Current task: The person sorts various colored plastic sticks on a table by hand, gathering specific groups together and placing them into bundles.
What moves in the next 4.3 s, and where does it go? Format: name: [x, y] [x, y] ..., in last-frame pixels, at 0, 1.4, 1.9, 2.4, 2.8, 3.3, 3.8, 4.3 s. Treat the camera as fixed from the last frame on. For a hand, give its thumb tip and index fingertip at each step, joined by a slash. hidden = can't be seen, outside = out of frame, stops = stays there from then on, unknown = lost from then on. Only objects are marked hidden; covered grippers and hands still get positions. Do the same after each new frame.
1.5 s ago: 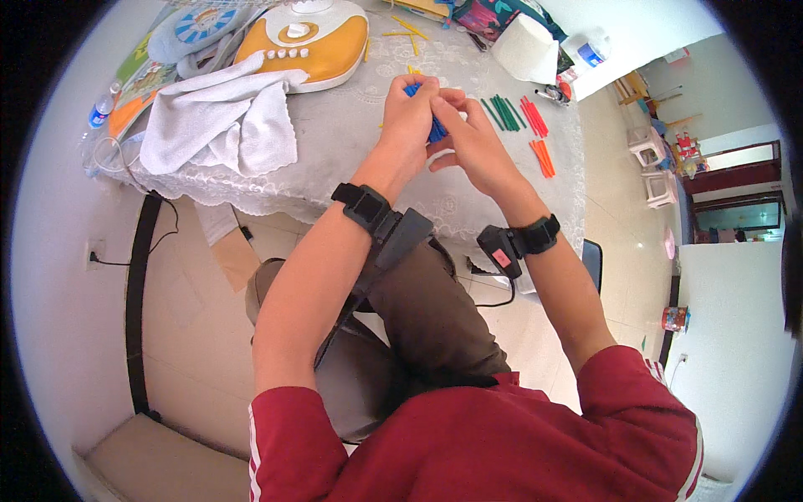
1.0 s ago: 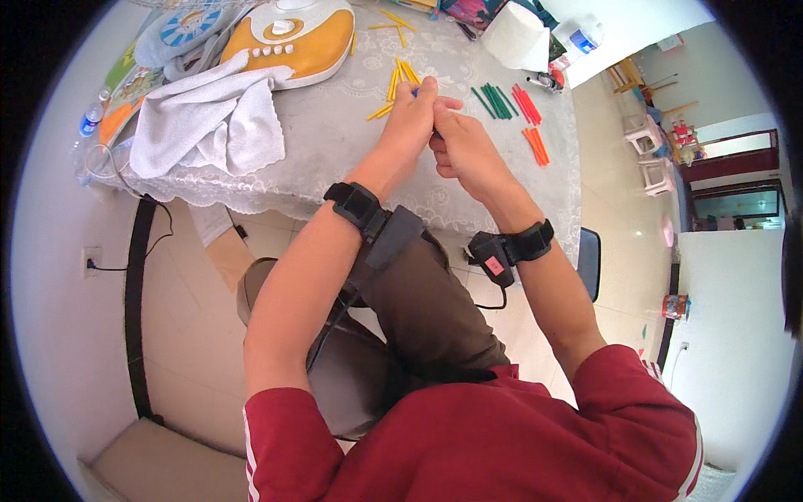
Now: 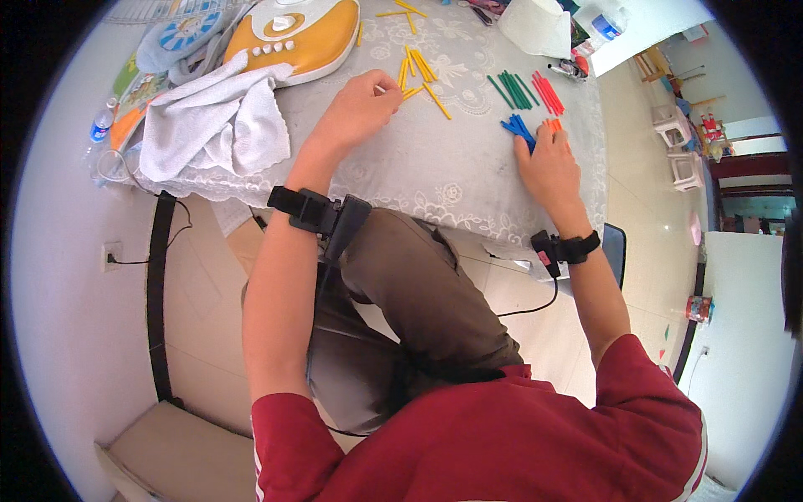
bundle of yellow sticks: [415, 70] [415, 70] [398, 71] [405, 81] [397, 82] [388, 70] [323, 84] [328, 84]
left hand: [405, 95]/[401, 99] [394, 126]/[382, 116] [380, 104]/[359, 101] [377, 90]/[358, 95] [385, 92]/[381, 94] [385, 72]/[392, 75] [337, 52]/[351, 61] [344, 58]/[347, 65]
right hand: [522, 142]/[543, 138] [441, 95]/[460, 104] [402, 69]/[441, 70] [418, 69]/[435, 71] [417, 68]/[440, 67] [405, 52]/[425, 63] [388, 53]/[409, 60] [417, 53]/[432, 53]

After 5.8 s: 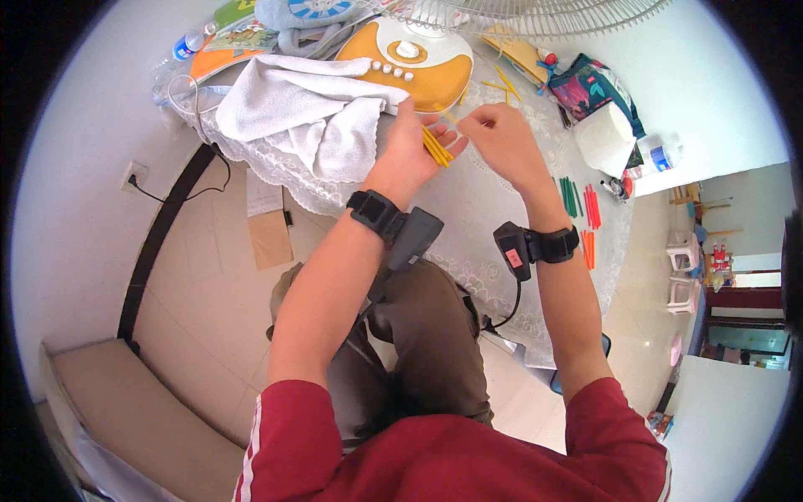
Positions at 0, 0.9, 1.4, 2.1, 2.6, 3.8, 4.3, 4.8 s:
bundle of yellow sticks: [435, 147] [432, 148] [439, 150] [442, 148] [463, 162] [440, 157] [442, 161] [452, 154]
left hand: [416, 108]/[433, 119] [430, 101]/[426, 115] [444, 101]/[437, 111] [458, 106]/[444, 108] [472, 127]/[463, 130] [448, 115]/[438, 116] [442, 111]/[441, 124] [437, 117]/[449, 125]
right hand: [465, 122]/[472, 126] [469, 106]/[481, 114] [500, 103]/[511, 122] [506, 112]/[521, 120] [499, 88]/[500, 87] [495, 85]/[509, 86] [501, 100]/[509, 104] [465, 148]/[467, 149]

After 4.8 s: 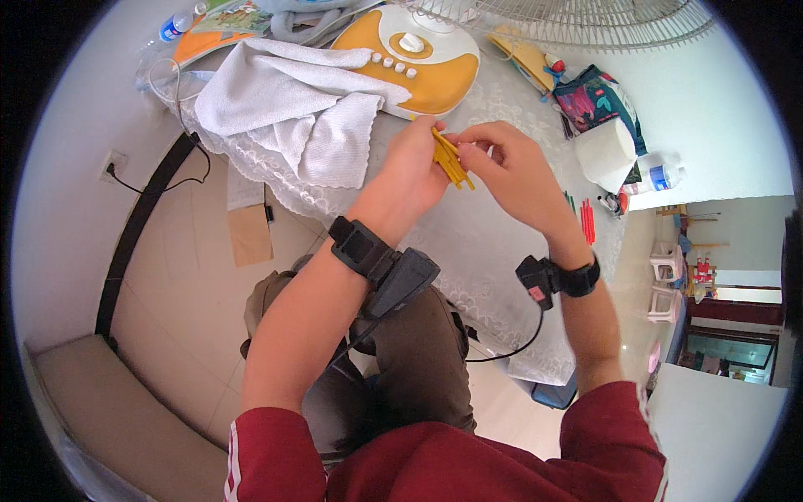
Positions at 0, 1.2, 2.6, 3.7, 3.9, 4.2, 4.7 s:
bundle of yellow sticks: [449, 158] [491, 146] [460, 146] [479, 151] [502, 146] [496, 186] [471, 204]
left hand: [435, 115]/[447, 125] [527, 152]/[517, 138] [466, 111]/[470, 117] [475, 126]/[486, 154] [483, 133]/[487, 153] [469, 112]/[469, 126] [488, 113]/[473, 128]
right hand: [465, 154]/[467, 154] [505, 144]/[486, 141] [473, 169]/[475, 134] [492, 138]/[476, 138] [511, 132]/[498, 128] [501, 159]/[498, 161] [476, 171]/[463, 181]

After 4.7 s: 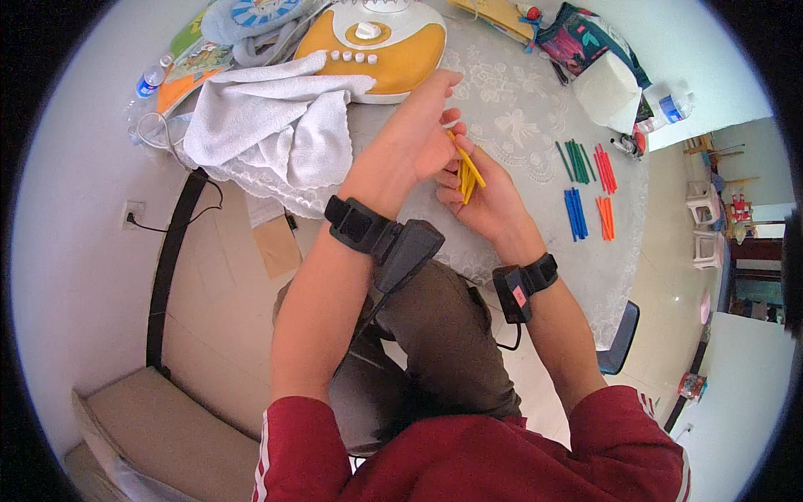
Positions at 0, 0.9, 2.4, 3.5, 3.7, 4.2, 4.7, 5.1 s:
bundle of yellow sticks: [468, 173] [511, 168] [499, 172] [500, 127] [541, 61] [532, 63] stops
left hand: [457, 77]/[452, 96] [513, 138]/[510, 145] [500, 145]/[514, 144] [462, 153]/[470, 138] [458, 172]/[467, 162] [464, 163]/[465, 160] [467, 160]/[465, 159] [468, 157]/[467, 157]
right hand: [465, 138]/[453, 152] [491, 146]/[491, 160] [469, 167]/[472, 154] [479, 138]/[496, 140] [530, 71]/[540, 73] [521, 64]/[530, 58] [542, 74]/[532, 56] [544, 71]/[540, 55]

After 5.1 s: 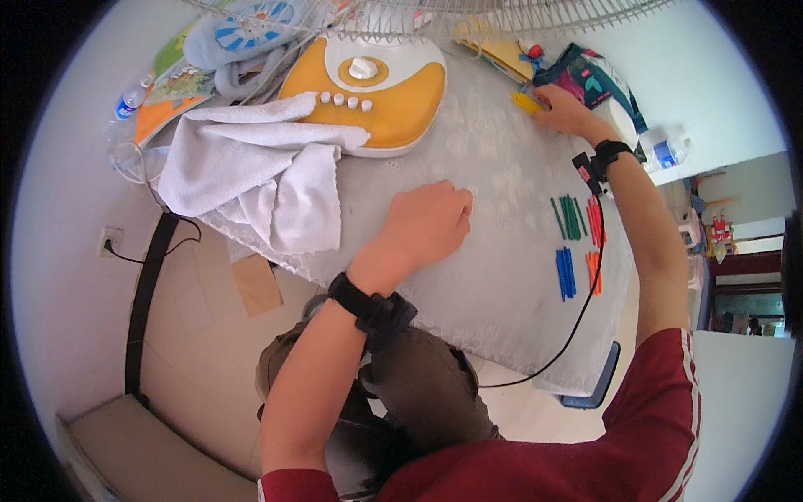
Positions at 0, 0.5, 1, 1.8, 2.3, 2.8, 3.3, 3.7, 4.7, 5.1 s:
bundle of green sticks: [570, 217] [570, 217] [563, 213] [561, 207] [558, 208] [559, 207] [561, 209] [564, 180] [526, 106] [529, 110]
right hand: [538, 113]/[535, 95] [571, 195]/[587, 190] [561, 218]/[573, 205] [561, 215]/[569, 198] [559, 215]/[568, 201] [558, 215]/[567, 201] [561, 217]/[569, 202] [564, 188]/[570, 174] [528, 114]/[525, 94] [533, 114]/[532, 100]

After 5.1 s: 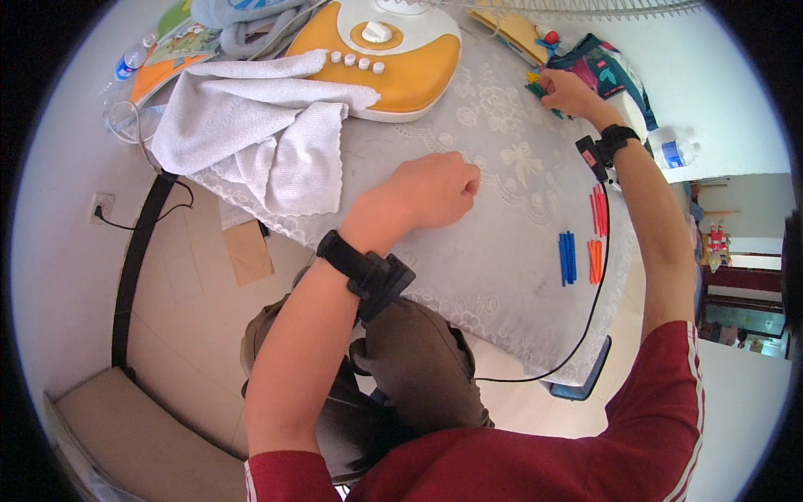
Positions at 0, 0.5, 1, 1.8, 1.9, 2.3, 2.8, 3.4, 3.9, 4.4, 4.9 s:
bundle of blue sticks: [567, 257] [567, 257] [567, 257] [559, 255] [561, 256] [564, 240] [565, 237] [567, 238] [577, 147] [546, 83] [541, 85]
right hand: [546, 101]/[546, 87] [549, 109]/[552, 102] [602, 187]/[604, 191] [561, 263]/[572, 250] [560, 267]/[571, 251] [564, 254]/[571, 238] [563, 250]/[572, 239] [563, 250]/[574, 238] [569, 153]/[583, 148] [549, 91]/[552, 78] [544, 93]/[540, 78]

